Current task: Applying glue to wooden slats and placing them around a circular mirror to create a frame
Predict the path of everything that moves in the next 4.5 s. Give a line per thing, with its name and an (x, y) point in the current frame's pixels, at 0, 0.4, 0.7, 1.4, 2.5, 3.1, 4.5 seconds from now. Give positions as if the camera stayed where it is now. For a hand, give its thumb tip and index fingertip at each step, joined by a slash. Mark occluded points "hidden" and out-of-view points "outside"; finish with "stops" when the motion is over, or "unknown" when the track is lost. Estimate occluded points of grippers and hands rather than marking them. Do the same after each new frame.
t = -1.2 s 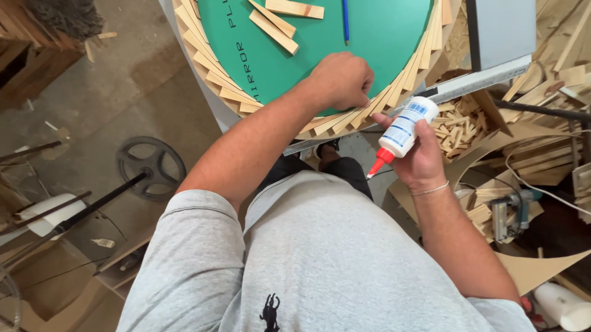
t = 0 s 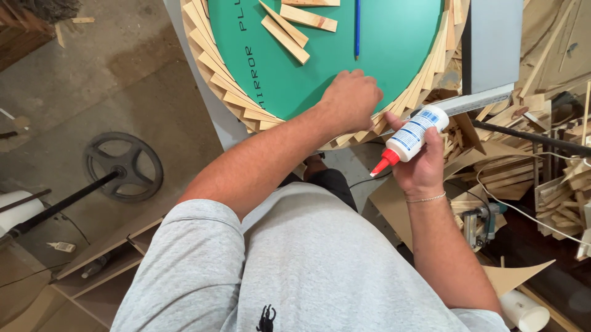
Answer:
white glue bottle with red nozzle: (413, 136) (416, 135) (419, 131) (410, 134) (400, 137) (401, 137) (458, 197)
left hand: (370, 127)/(370, 103) (371, 121)/(368, 105) (368, 100)/(365, 99) (383, 87)/(390, 97) (382, 94)/(391, 101) (381, 84)/(385, 92) (368, 134)/(367, 108)
right hand: (435, 125)/(407, 125) (437, 125)/(408, 124) (441, 120)/(411, 119) (432, 125)/(400, 123) (416, 131)/(389, 128) (417, 130)/(389, 128) (483, 199)/(452, 181)

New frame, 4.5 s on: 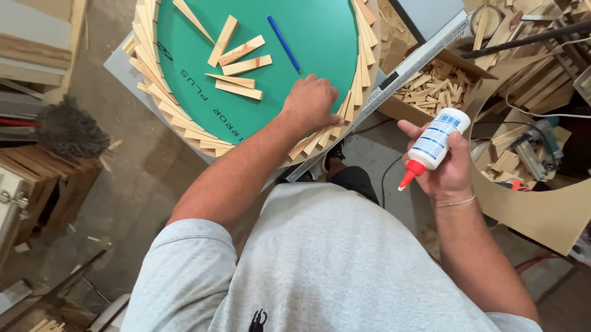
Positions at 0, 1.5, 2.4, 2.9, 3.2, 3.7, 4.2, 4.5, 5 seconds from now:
white glue bottle with red nozzle: (435, 142) (417, 122) (393, 85) (410, 95) (480, 122) (391, 187) (393, 188) (401, 183) (396, 187)
tapered wooden slat: hidden (347, 107) (346, 110) (357, 105) (326, 122) (325, 156) (326, 168) stops
left hand: (341, 125)/(329, 106) (349, 125)/(340, 103) (353, 123)/(343, 106) (364, 112)/(349, 115) (324, 121)/(326, 126) (319, 153)/(328, 152) (319, 163)/(328, 163) (321, 167)/(330, 169) (324, 166)/(333, 167)
right hand: (455, 133)/(424, 131) (433, 111)/(414, 106) (404, 71)/(381, 71) (434, 81)/(401, 77) (480, 147)/(469, 102) (380, 218)/(396, 157) (379, 217)/(392, 161) (388, 211)/(399, 159) (386, 206)/(397, 161)

